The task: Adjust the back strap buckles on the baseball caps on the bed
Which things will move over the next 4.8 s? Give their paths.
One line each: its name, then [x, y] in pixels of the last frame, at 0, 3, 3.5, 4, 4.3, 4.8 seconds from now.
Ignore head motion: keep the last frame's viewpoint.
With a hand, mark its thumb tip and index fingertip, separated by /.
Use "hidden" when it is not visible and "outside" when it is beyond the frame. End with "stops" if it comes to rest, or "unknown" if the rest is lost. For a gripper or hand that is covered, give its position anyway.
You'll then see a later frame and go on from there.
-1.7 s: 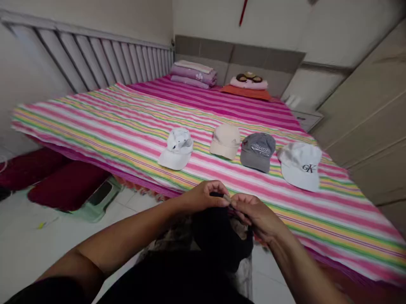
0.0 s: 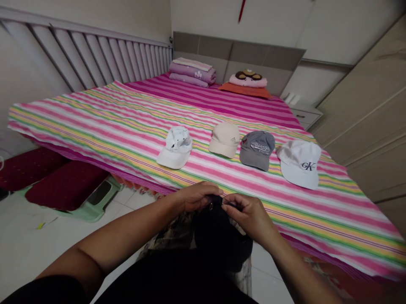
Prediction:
navy baseball cap: [221, 236] [199, 200] [185, 189] [190, 196] [210, 187] [195, 125]
white cap with small dark logo: [176, 147] [176, 147] [176, 147] [176, 147] [176, 147] [146, 141]
right hand: [223, 206]/[223, 208] [239, 168]/[226, 166] [215, 203]/[206, 199] [219, 217]/[212, 203] [236, 208]/[228, 195] [208, 142]/[211, 136]

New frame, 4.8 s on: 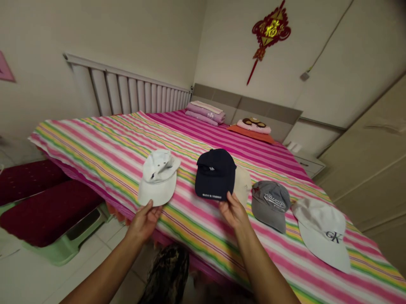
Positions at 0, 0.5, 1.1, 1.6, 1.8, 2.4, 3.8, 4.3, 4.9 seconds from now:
navy baseball cap: [215, 174] [206, 168] [207, 171] stops
white cap with small dark logo: [159, 177] [165, 186] [181, 192] [214, 239] [228, 265] outside outside outside outside
left hand: [154, 201]/[153, 193] [158, 214]/[154, 202] [169, 218]/[167, 205] [189, 269]/[196, 254] [185, 251]/[197, 246] [219, 257]/[232, 250] [241, 281]/[238, 277] [256, 297]/[259, 286] [250, 291]/[249, 279]
right hand: [225, 191]/[228, 185] [209, 179]/[206, 179] [207, 190]/[202, 192] [234, 222]/[229, 210] [249, 246]/[242, 231] outside/[264, 289] outside outside outside/[296, 285]

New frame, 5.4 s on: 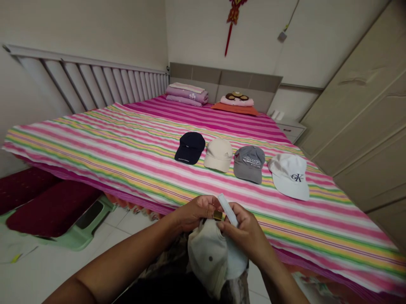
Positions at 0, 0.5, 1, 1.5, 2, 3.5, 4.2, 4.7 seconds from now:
white cap with small dark logo: [216, 256] [212, 254] [213, 243] [210, 247] [209, 247] [208, 251] stops
left hand: [219, 215]/[222, 210] [217, 215]/[212, 212] [207, 201]/[204, 203] [209, 204]/[208, 207] [209, 207]/[207, 208] [215, 223]/[211, 209] [213, 218]/[216, 211] [217, 217]/[218, 212]
right hand: [219, 221]/[219, 212] [216, 217]/[216, 214] [255, 194]/[248, 196] [232, 208]/[237, 220] [224, 209]/[229, 220] [220, 211]/[225, 220] [221, 216]/[225, 221] [222, 217]/[226, 222]

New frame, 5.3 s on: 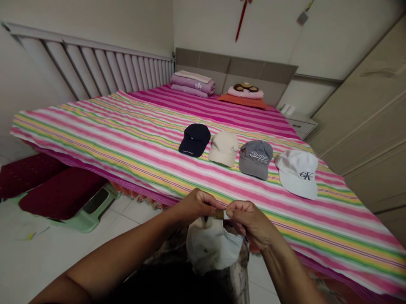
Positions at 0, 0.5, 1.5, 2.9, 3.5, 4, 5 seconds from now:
left hand: [222, 214]/[224, 208] [221, 215]/[221, 208] [224, 216]/[226, 206] [217, 208]/[218, 203] [216, 208]/[218, 205] [216, 210]/[220, 205] [221, 209]/[224, 202]

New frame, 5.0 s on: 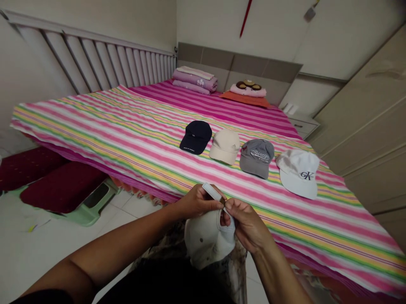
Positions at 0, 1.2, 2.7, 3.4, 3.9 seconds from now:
white cap with small dark logo: [210, 238] [213, 239] [221, 243] [214, 235] [212, 226]
left hand: [223, 206]/[225, 199] [226, 204]/[228, 205] [223, 199]/[220, 206] [215, 191]/[216, 199] [196, 185]/[207, 197]
right hand: [227, 203]/[229, 211] [224, 202]/[230, 213] [254, 215]/[249, 222] [237, 203]/[234, 209] [243, 183]/[240, 186]

